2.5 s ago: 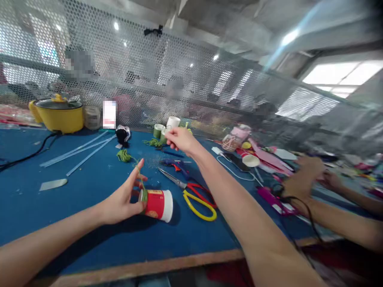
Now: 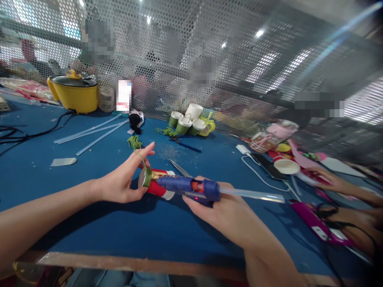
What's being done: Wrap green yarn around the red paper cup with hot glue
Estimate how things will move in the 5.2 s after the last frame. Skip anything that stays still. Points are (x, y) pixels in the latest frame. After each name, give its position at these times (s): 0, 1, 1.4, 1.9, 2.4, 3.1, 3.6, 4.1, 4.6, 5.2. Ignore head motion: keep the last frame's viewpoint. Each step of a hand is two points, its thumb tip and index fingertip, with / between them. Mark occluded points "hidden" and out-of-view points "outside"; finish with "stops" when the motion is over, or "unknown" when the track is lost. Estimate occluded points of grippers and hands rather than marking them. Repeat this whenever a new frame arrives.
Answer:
blue hot glue gun: (191, 187) (194, 185) (193, 186) (193, 189) (191, 193) (193, 184) (191, 178) (200, 158) (186, 154) (195, 160)
left hand: (145, 186)/(155, 143) (145, 191)/(161, 153) (145, 191)/(160, 149) (146, 188)/(155, 144) (147, 187)/(153, 141) (146, 191)/(160, 151) (146, 193)/(162, 155) (146, 185)/(152, 141) (146, 185)/(151, 142) (146, 189)/(155, 144)
right hand: (189, 192)/(185, 199) (189, 188)/(182, 192) (188, 188)/(182, 194) (191, 193)/(183, 196) (188, 199)/(188, 203) (189, 187)/(182, 192) (185, 186)/(180, 185) (191, 169)/(199, 173) (189, 155)/(196, 164) (153, 165)/(156, 171)

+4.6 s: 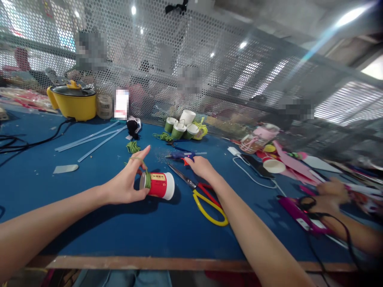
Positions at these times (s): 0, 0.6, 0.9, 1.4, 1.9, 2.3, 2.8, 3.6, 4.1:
red paper cup: (157, 185) (159, 188) (161, 193) (163, 195) (162, 197) (160, 197) (160, 191) (161, 190) (156, 193)
blue hot glue gun: (182, 157) (190, 162) stops
left hand: (147, 187)/(151, 147) (147, 191)/(154, 149) (147, 196)/(159, 155) (148, 199)/(161, 157) (150, 200)/(157, 153) (155, 193)/(152, 152) (154, 194)/(153, 148) (155, 194)/(154, 150) (153, 191)/(154, 153)
right hand: (185, 158)/(192, 166) (153, 169)/(156, 174) (155, 168)/(157, 172) (154, 166)/(156, 174) (156, 173)/(159, 179) (156, 175)/(157, 180) (158, 171)/(159, 178) (156, 173)/(157, 178) (151, 175)/(152, 181)

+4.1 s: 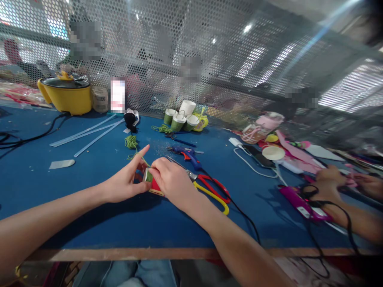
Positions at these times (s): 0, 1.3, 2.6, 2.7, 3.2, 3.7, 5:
red paper cup: (155, 186) (163, 186) (155, 177) (155, 178) (156, 178) (158, 179) (160, 181)
blue hot glue gun: (188, 154) (186, 153) (185, 176) (185, 175) (187, 175) (189, 172) (190, 170)
left hand: (151, 183)/(151, 145) (151, 188)/(151, 146) (148, 177)/(143, 140) (148, 176)/(143, 139) (147, 179)/(147, 139) (146, 182)/(152, 142) (146, 184)/(159, 149)
right hand: (149, 168)/(150, 173) (193, 155)/(196, 158) (182, 185)/(178, 184) (183, 184)/(178, 182) (185, 183)/(176, 181) (184, 180)/(181, 181) (186, 180)/(181, 181)

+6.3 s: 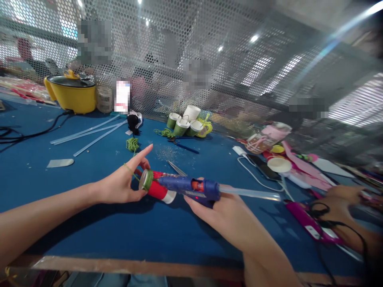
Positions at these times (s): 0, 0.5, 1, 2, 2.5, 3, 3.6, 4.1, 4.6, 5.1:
red paper cup: (157, 188) (157, 179) (157, 187) (157, 187) (155, 184) (156, 185) (158, 183) (157, 181) (157, 185) (163, 194)
blue hot glue gun: (193, 187) (187, 192) (192, 186) (192, 184) (189, 190) (191, 188) (196, 147) (180, 154) (187, 158) (187, 158)
left hand: (146, 189)/(152, 144) (146, 187)/(150, 142) (145, 188)/(154, 146) (145, 188)/(153, 144) (146, 187)/(149, 143) (145, 188)/(150, 144) (145, 187)/(154, 145) (146, 186)/(153, 143) (147, 189)/(152, 144) (149, 197)/(157, 150)
right hand: (189, 192)/(181, 191) (187, 197)/(182, 200) (189, 193)/(185, 198) (189, 190)/(186, 198) (187, 196)/(184, 201) (188, 195)/(186, 198) (191, 154)/(195, 160) (181, 154)/(184, 156) (147, 165)/(149, 169) (156, 162)/(160, 166)

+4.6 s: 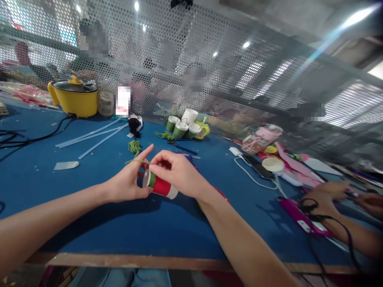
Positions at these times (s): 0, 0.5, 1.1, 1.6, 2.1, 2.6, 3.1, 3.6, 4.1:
red paper cup: (160, 185) (166, 192) (167, 196) (166, 195) (160, 193) (160, 190) (159, 190) (155, 191) (160, 191)
green yarn bundle: (135, 147) (137, 148) (136, 149) (138, 154) stops
left hand: (151, 189)/(154, 146) (153, 196)/(159, 151) (152, 198)/(165, 156) (151, 199)/(166, 159) (155, 191)/(155, 153) (153, 189)/(155, 152) (152, 189)/(157, 151) (152, 187)/(154, 153) (154, 189)/(153, 150)
right hand: (151, 166)/(153, 170) (159, 163)/(163, 166) (157, 171)/(162, 177) (160, 169)/(164, 175) (158, 172)/(159, 177) (159, 170)/(162, 177) (157, 171)/(159, 175) (155, 174)/(153, 177) (155, 166)/(157, 171)

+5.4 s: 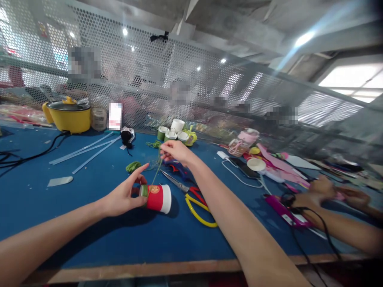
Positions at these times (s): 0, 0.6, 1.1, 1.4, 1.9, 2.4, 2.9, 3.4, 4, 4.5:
red paper cup: (156, 198) (156, 198) (154, 196) (153, 192) stops
blue hot glue gun: (178, 167) (178, 167) (175, 166) (176, 157) (182, 173) (176, 187) (176, 189) (177, 187) (179, 185) (179, 190)
left hand: (148, 198)/(149, 166) (148, 200)/(146, 162) (145, 196)/(143, 158) (143, 195)/(143, 157) (141, 193)/(143, 156) (142, 190)/(139, 152) (143, 191)/(141, 153) (142, 193)/(144, 156) (141, 196)/(147, 159) (141, 196)/(147, 159)
right hand: (161, 147)/(162, 149) (121, 117)/(111, 119) (178, 172)/(179, 172) (181, 168)/(182, 161) (176, 184)/(178, 189) (175, 195)/(171, 197) (174, 196)/(171, 195) (175, 192)/(170, 192) (175, 192)/(174, 198) (177, 195)/(172, 197)

